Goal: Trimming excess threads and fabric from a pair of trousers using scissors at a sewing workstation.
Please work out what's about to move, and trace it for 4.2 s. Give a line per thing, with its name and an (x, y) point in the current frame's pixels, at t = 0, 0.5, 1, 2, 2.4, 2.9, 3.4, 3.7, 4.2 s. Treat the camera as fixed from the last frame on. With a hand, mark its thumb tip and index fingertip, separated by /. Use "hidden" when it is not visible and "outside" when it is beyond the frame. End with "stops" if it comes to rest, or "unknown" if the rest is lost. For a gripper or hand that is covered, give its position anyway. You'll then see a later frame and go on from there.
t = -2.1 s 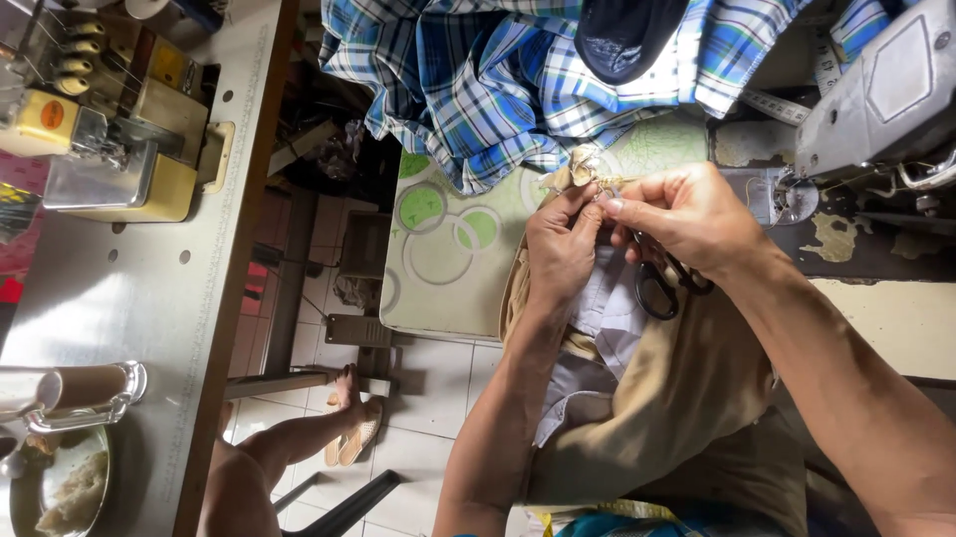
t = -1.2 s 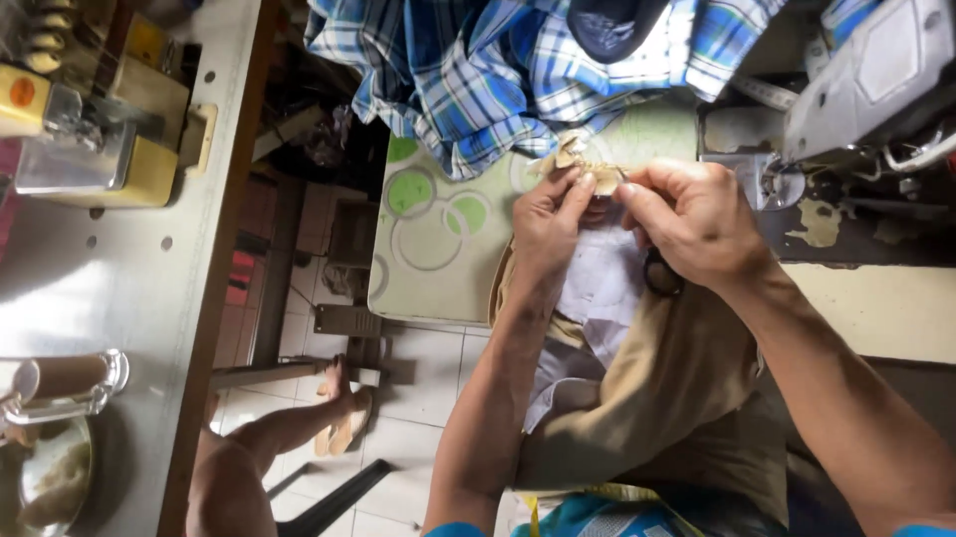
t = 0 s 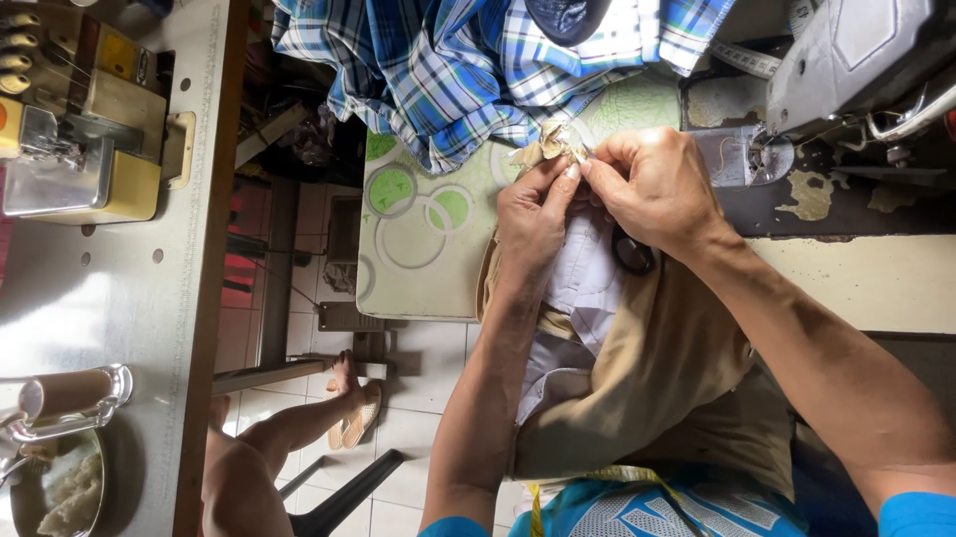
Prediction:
khaki trousers with white lining: (627, 321) (624, 317) (620, 317) (626, 320) (625, 325) (620, 323) (608, 328) (608, 310) (618, 315)
black-handled scissors: (627, 227) (644, 173) (615, 233) (639, 225) (648, 225) (665, 195) (702, 234) (708, 199) (673, 185)
left hand: (568, 168)/(572, 156) (573, 171)/(575, 155) (561, 168)/(559, 153) (572, 171)/(561, 159) (572, 176)/(562, 164) (556, 181)/(547, 151) (526, 115)/(497, 168) (532, 119)/(514, 153) (584, 170)/(571, 154)
right hand: (587, 160)/(592, 185) (619, 104)/(620, 140) (582, 176)/(580, 206) (600, 175)/(600, 204) (593, 160)/(594, 205) (600, 176)/(598, 141) (625, 183)/(631, 198) (650, 123)/(648, 138) (583, 142)/(587, 148)

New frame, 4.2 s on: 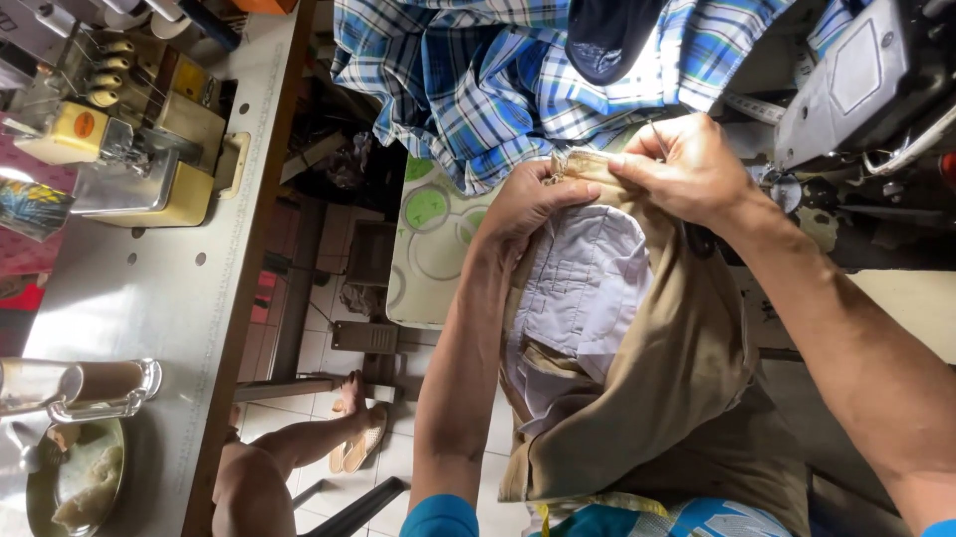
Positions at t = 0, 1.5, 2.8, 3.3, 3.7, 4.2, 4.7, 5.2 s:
khaki trousers with white lining: (635, 328) (630, 342) (629, 340) (630, 340) (630, 342) (632, 341) (636, 342) (641, 347)
black-handled scissors: (687, 212) (651, 255) (654, 260) (656, 258) (644, 234) (678, 234) (678, 220) (662, 262)
left hand: (608, 193)/(596, 180) (593, 176)/(594, 190) (589, 176)/(592, 187) (590, 177)/(592, 188) (592, 175)/(595, 185) (614, 200)/(603, 186) stops
right hand: (606, 171)/(610, 177) (620, 203)/(621, 226) (617, 200)/(624, 227) (619, 199)/(624, 224) (624, 177)/(624, 212) (621, 173)/(631, 189) (611, 185)/(621, 200) (637, 214)/(633, 236)

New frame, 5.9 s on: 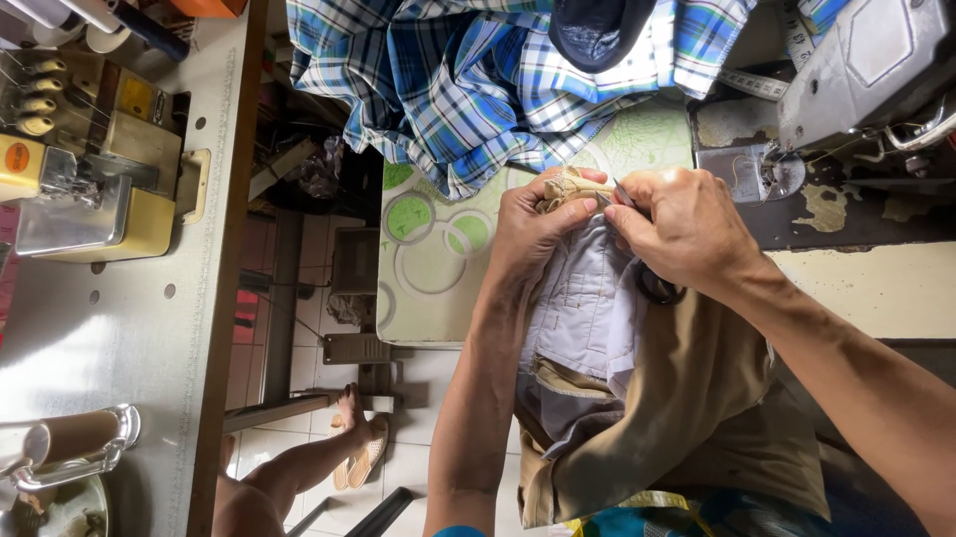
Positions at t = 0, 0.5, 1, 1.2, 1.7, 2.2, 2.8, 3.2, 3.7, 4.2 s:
right hand: (612, 202)/(629, 229) (611, 197)/(631, 228) (623, 176)/(627, 209) (617, 192)/(631, 224) (612, 200)/(626, 223) stops

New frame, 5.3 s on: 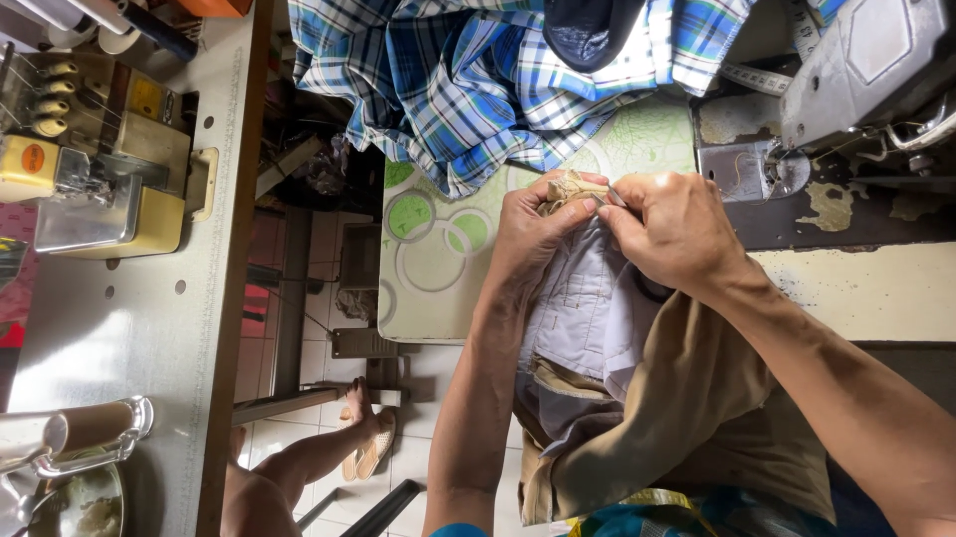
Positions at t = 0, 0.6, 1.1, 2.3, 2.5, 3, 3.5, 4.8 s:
black-handled scissors: (642, 254) (639, 252) (634, 248) (672, 248) (654, 252) (651, 252) (652, 253) (644, 249)
left hand: (603, 206)/(600, 195) (602, 207)/(601, 199) (603, 205)/(603, 197) (599, 204)/(592, 216) (596, 201)/(597, 207) stops
right hand: (613, 203)/(622, 229) (609, 198)/(615, 224) (609, 192)/(613, 216) (623, 186)/(636, 221) (611, 195)/(625, 226) (604, 191)/(614, 219) (609, 198)/(616, 222) (607, 189)/(617, 220)

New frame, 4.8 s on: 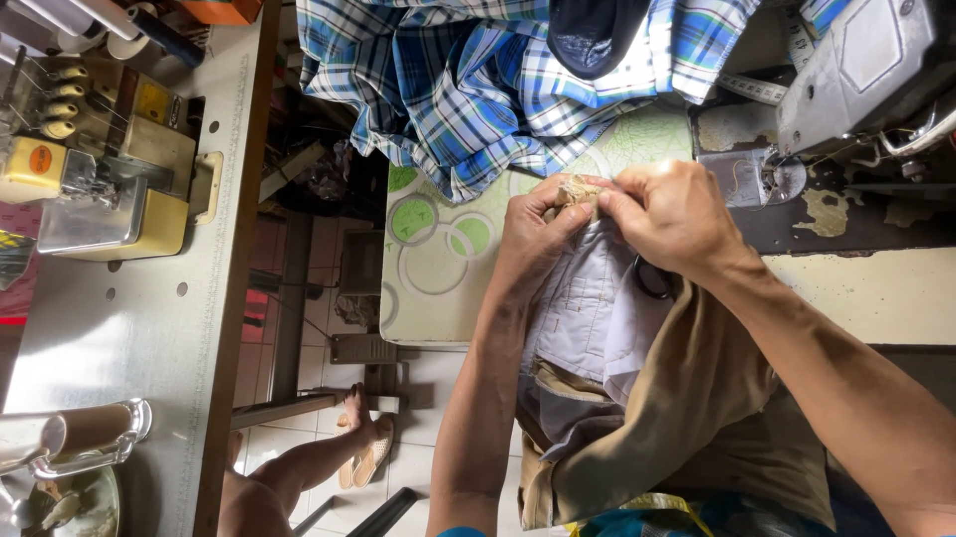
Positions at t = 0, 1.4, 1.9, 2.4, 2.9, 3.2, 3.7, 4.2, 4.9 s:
khaki trousers with white lining: (639, 355) (643, 355) (647, 363) (643, 375) (646, 374) (642, 374) (641, 370) (643, 366) (640, 360)
black-handled scissors: (645, 251) (685, 247) (681, 226) (664, 275) (672, 287) (657, 283) (659, 289) (667, 271) (676, 240)
left hand: (602, 207)/(603, 208) (597, 202)/(590, 207) (573, 191)/(558, 152) (611, 209)/(608, 241) (610, 233)/(606, 247) (607, 234)/(603, 248) (606, 235)/(610, 242) (609, 236)/(613, 243) (605, 239)/(611, 253)
right hand: (609, 192)/(619, 223) (667, 180)/(676, 179) (613, 198)/(619, 193) (633, 243)/(617, 236) (637, 238)/(647, 252) (627, 241)/(640, 255) (626, 239)/(640, 252) (638, 211)/(646, 245) (627, 212)/(658, 211)

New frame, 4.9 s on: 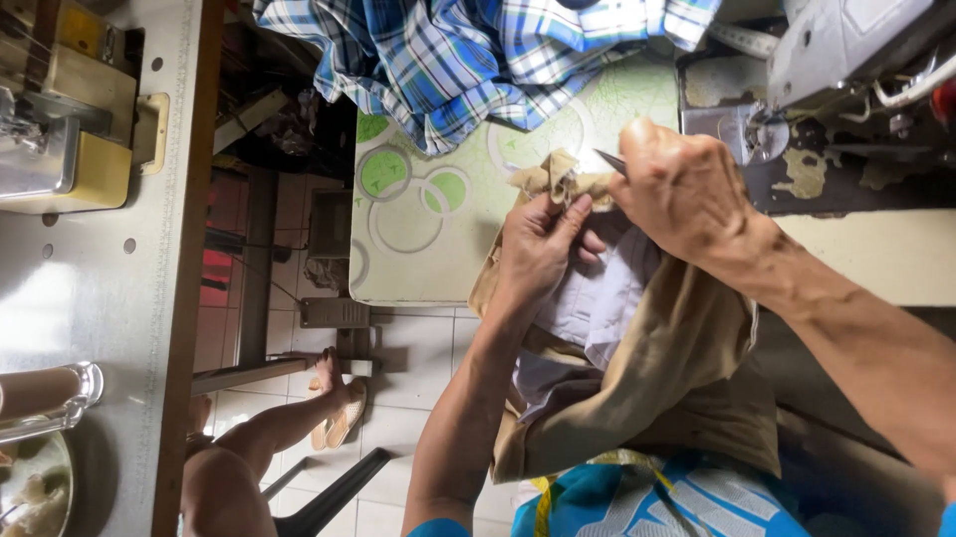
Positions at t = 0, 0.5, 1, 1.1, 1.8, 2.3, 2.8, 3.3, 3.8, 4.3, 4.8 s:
khaki trousers with white lining: (620, 325) (618, 325) (622, 324) (625, 327) (631, 329) (634, 324) (627, 323) (628, 327) (630, 326) (624, 327) (642, 351)
black-handled scissors: (665, 201) (742, 224) (766, 220) (771, 219) (809, 212) stops
thread snips with yellow-wrapped end: (887, 151) hidden hidden hidden hidden (782, 203) (702, 182) (701, 184) (796, 179) (907, 173) (907, 173)
left hand: (591, 199)/(595, 215) (584, 205)/(583, 208) (583, 208)/(583, 210) (585, 206)/(586, 213) (585, 193)/(577, 195) (591, 212)/(589, 205) (595, 221)/(600, 214) (595, 221)/(600, 215) (601, 214)/(602, 212) (560, 202)/(559, 175) (619, 204)/(620, 210)
right hand: (613, 174)/(644, 172) (691, 187)/(696, 177) (697, 188)/(698, 175) (717, 185)/(721, 176) (892, 159)/(890, 148) (702, 235)/(711, 219) (622, 217)/(661, 206) (616, 212)/(667, 215) (851, 165)/(841, 151) (687, 226)/(679, 220) (690, 272)/(675, 264)

